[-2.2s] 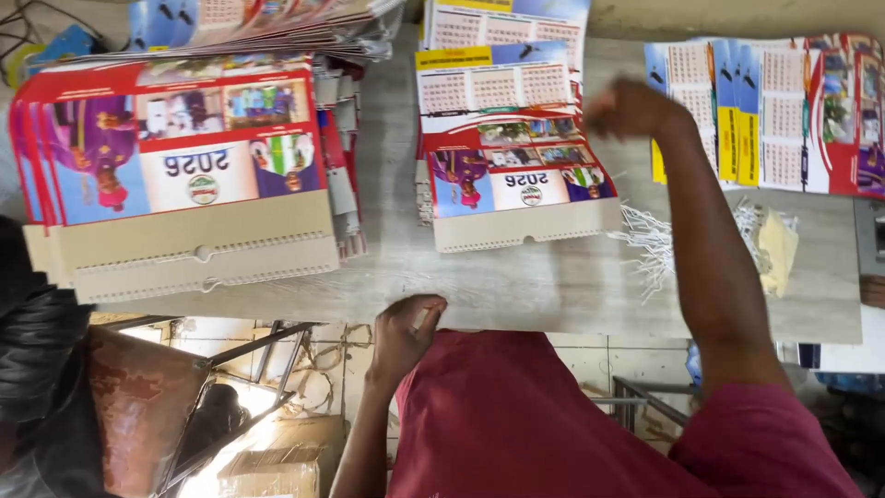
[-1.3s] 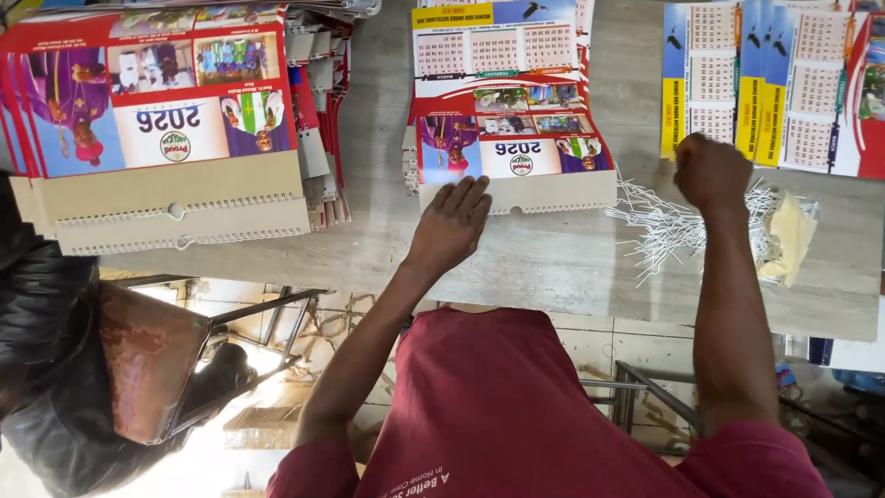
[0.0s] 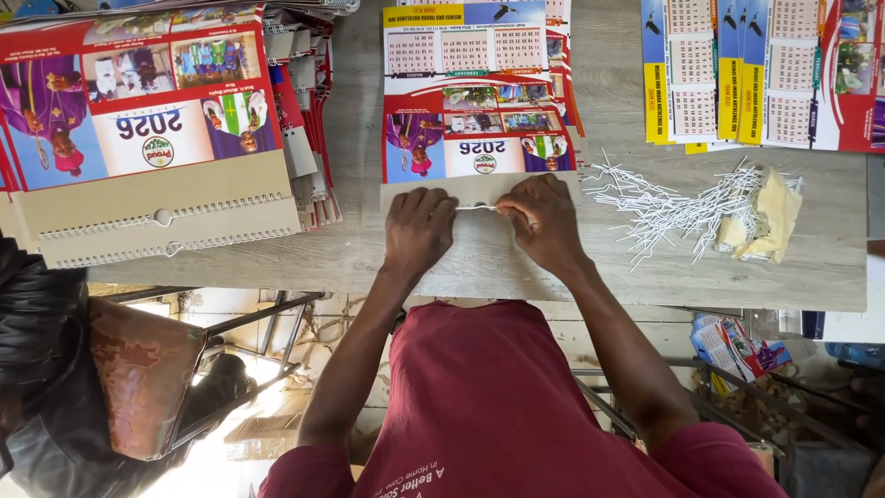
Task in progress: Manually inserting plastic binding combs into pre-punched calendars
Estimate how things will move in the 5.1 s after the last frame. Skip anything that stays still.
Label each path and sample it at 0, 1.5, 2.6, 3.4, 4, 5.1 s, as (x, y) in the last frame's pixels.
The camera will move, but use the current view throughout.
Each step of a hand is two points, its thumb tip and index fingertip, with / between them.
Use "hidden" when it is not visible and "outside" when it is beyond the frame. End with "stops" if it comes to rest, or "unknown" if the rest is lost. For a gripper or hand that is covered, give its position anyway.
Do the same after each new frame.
2026 calendar with purple-robed portrait: (474, 107) (464, 118) (469, 117) (461, 118) (462, 119) (568, 58)
white wire hanger hook: (481, 206) (472, 218) (457, 215) (478, 213) (480, 219) hidden
left hand: (450, 203)/(454, 205) (433, 208)/(438, 207) (442, 212)/(445, 211) (476, 208)/(475, 211) (485, 215)/(471, 216) (476, 283)/(478, 269)
right hand: (502, 209)/(500, 210) (488, 218)/(488, 219) (476, 218)/(475, 218) (482, 211)/(484, 214) (480, 214)/(484, 215) (610, 166)/(619, 184)

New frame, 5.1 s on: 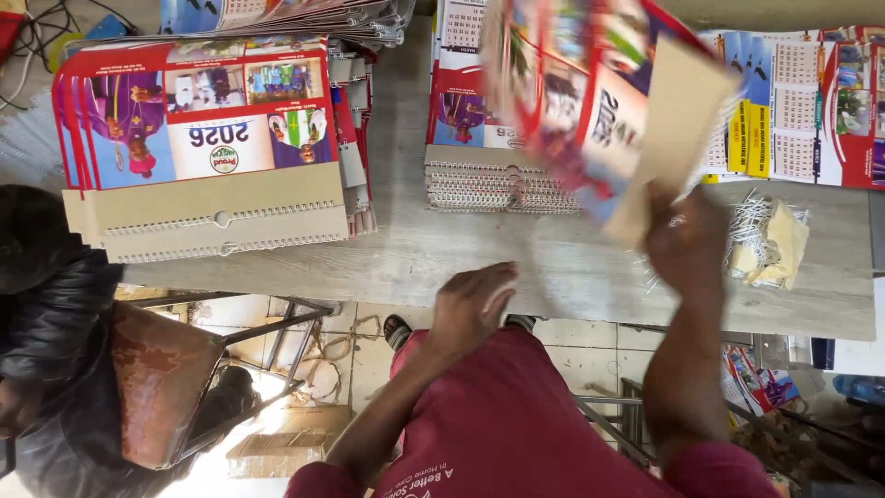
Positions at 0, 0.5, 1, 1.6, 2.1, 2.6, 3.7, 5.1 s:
2026 calendar with purple-robed portrait: (477, 86) (477, 86) (477, 86) (477, 86) (523, 70) (510, 80) (503, 126) (491, 123)
white wire hanger hook: hidden hidden hidden hidden (647, 189) (574, 192) (516, 225) (484, 219)
left hand: (516, 289)/(518, 276) (468, 314)/(473, 303) (463, 315)/(465, 311) (471, 246)/(476, 243) (479, 184)/(486, 167) (489, 173)/(487, 154) (482, 224)/(472, 220) (439, 208)/(441, 212)

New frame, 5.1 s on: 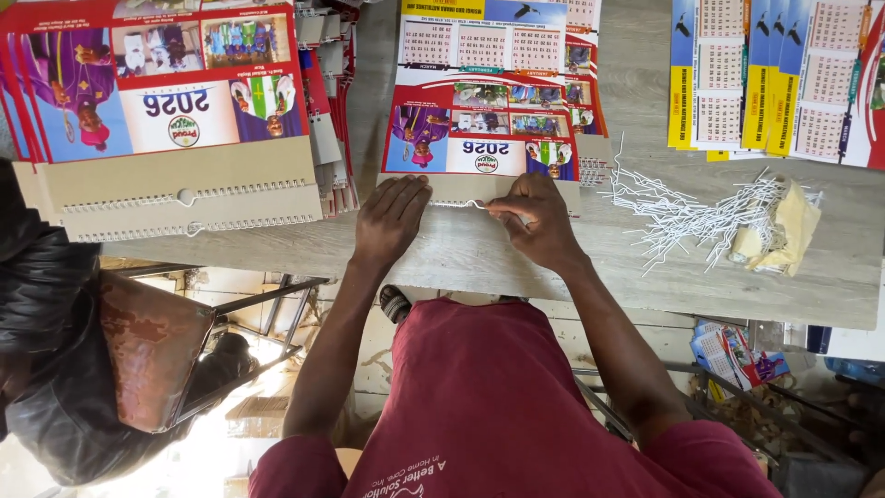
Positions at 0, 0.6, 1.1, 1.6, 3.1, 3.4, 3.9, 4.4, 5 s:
2026 calendar with purple-robed portrait: (481, 100) (477, 93) (472, 98) (476, 100) (479, 100) (477, 99) (485, 102) (491, 101) outside
white wire hanger hook: (474, 203) (472, 192) (494, 198) (493, 200) (498, 204) (501, 201) (507, 206) (516, 188) hidden
left hand: (426, 191)/(427, 195) (439, 185)/(440, 190) (491, 202)/(486, 194) (487, 194)/(483, 193) (487, 200)/(491, 201) (502, 194)/(493, 197) (507, 200)/(493, 197) (476, 197)/(480, 194) (488, 268)/(491, 243)
right hand: (495, 212)/(488, 215) (498, 192)/(492, 201) (497, 190)/(500, 192) (498, 194)/(500, 197) (501, 205)/(504, 205) (500, 201)/(511, 202) (510, 201)/(520, 204) (554, 195)/(567, 205) (805, 73)/(815, 119)

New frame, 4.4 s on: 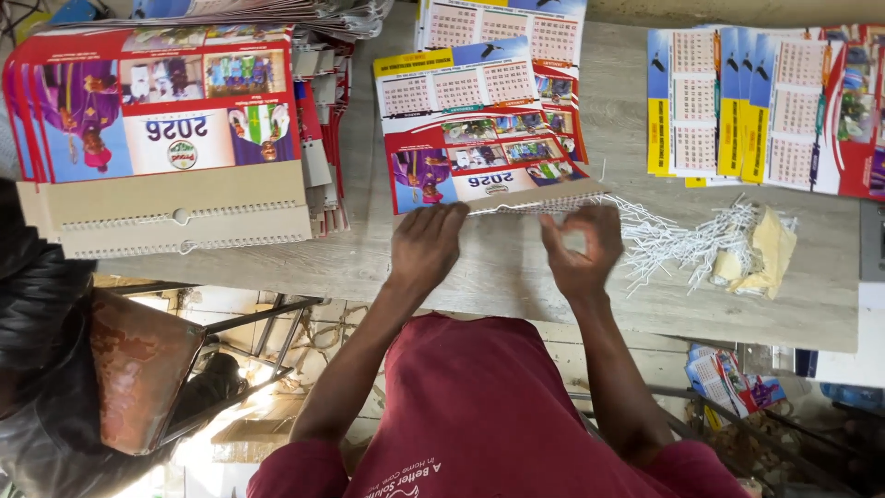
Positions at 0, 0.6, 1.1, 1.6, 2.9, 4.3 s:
2026 calendar with purple-robed portrait: (474, 127) (658, 37) (418, 4) outside hidden hidden
left hand: (463, 217)/(467, 214) (474, 285)/(477, 261) (423, 306)/(422, 284) (412, 309)/(412, 290) (493, 267)/(498, 266) (463, 208)/(473, 164)
right hand: (536, 216)/(549, 224) (757, 104)/(770, 146) unknown

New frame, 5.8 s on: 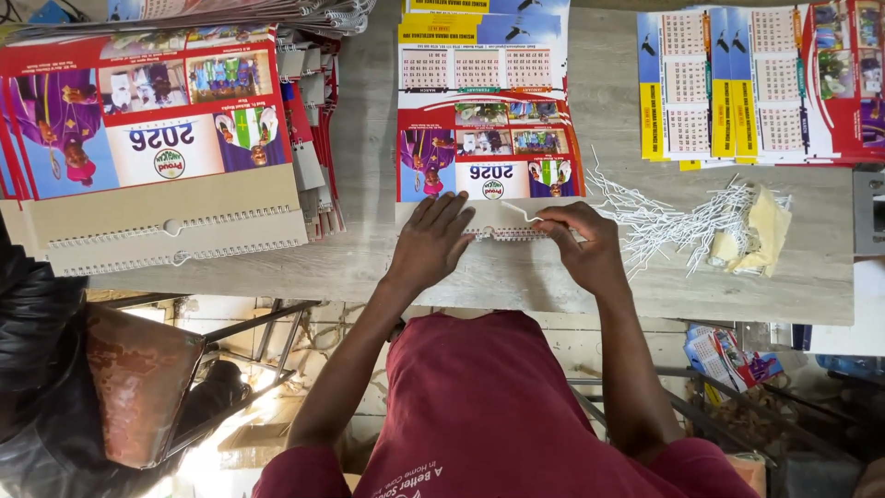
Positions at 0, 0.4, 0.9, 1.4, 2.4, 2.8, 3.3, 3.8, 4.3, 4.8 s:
white wire hanger hook: (526, 214) (528, 224) (525, 202) (506, 205) (470, 208) (472, 206) (495, 215) (491, 219) (495, 218) (499, 218)
left hand: (476, 235)/(473, 209) (471, 224)/(476, 202) (465, 213)/(468, 205) (472, 215)/(464, 208) (444, 201)/(450, 201) (447, 199)/(454, 198) (486, 211)/(490, 212) (479, 215)/(485, 218) (487, 214)/(491, 217) (499, 215)/(482, 216)
right hand: (544, 221)/(540, 212) (542, 227)/(540, 225) (541, 204)/(542, 205) (520, 210)/(520, 211) (484, 215)/(485, 217) (492, 213)/(496, 201) (503, 208)/(501, 213) (498, 218)/(497, 220) (499, 216)/(500, 219) (502, 213)/(507, 221)

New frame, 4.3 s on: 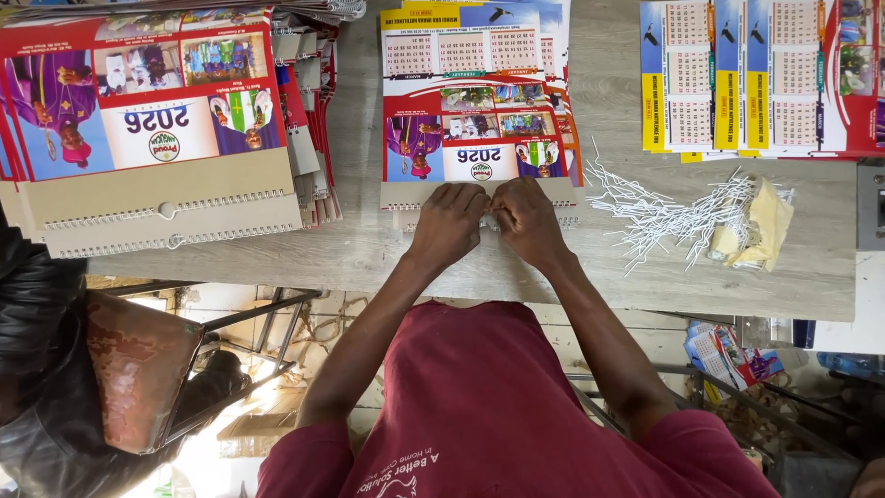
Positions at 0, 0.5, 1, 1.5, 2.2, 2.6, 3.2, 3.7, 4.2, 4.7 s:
2026 calendar with purple-robed portrait: (472, 100) (479, 101) (481, 100) (525, 136) hidden hidden hidden hidden hidden hidden
2026 calendar with red-robed portrait: hidden hidden hidden (468, 109) (468, 109) (468, 109) (468, 109) (468, 109) (487, 110) (484, 106)
white wire hanger hook: hidden hidden hidden hidden hidden hidden hidden hidden (623, 144) (546, 180)
left hand: (481, 204)/(485, 206) (493, 204)/(476, 205) (466, 195)/(469, 194) (513, 264)/(511, 248) (428, 292)/(428, 284) (378, 312)/(383, 304) (445, 286)/(452, 284) (476, 234)/(471, 221) (467, 228)/(472, 209) (459, 209)/(462, 206)
right hand: (493, 206)/(495, 208) (497, 203)/(502, 211) (508, 206)/(520, 214) (584, 203)/(596, 204) unknown

